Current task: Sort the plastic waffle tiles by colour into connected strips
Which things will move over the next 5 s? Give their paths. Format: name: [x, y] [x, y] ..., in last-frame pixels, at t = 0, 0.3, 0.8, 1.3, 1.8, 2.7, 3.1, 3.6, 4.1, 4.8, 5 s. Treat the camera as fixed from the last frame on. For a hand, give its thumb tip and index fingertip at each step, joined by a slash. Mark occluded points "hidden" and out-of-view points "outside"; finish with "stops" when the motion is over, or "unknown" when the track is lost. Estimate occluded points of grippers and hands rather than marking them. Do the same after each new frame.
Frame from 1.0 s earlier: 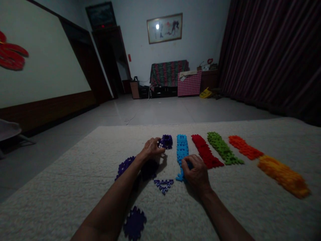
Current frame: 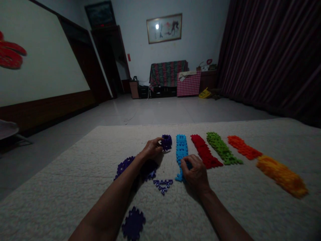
solid purple square waffle tile: [149, 171] [149, 171] [149, 171] [149, 171] [149, 171] [156, 157] [159, 153] [164, 150] [165, 146] stops
left hand: [161, 148]/[164, 140] [161, 147]/[165, 140] [161, 147]/[164, 139] [160, 146]/[163, 139] [153, 143]/[157, 141] [158, 158]/[163, 154] [157, 156]/[162, 150] [159, 151]/[164, 146] [159, 150]/[164, 144] [159, 147]/[163, 140] [158, 147]/[163, 140]

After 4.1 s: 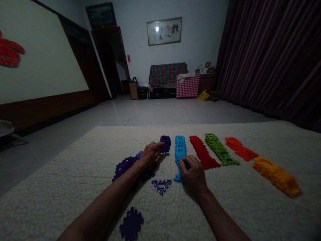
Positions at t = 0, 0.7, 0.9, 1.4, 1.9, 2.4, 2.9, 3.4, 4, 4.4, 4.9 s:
purple open-centre waffle tile: hidden hidden hidden [152, 166] [154, 165] [161, 155] [164, 147] stops
left hand: [158, 151]/[163, 144] [158, 148]/[162, 141] [157, 148]/[162, 141] [151, 149]/[155, 148] [151, 159]/[153, 159] [159, 148]/[159, 147] [160, 147]/[159, 145] [159, 146]/[159, 144] [160, 146]/[159, 144] [160, 146]/[160, 144] [154, 147]/[156, 149]

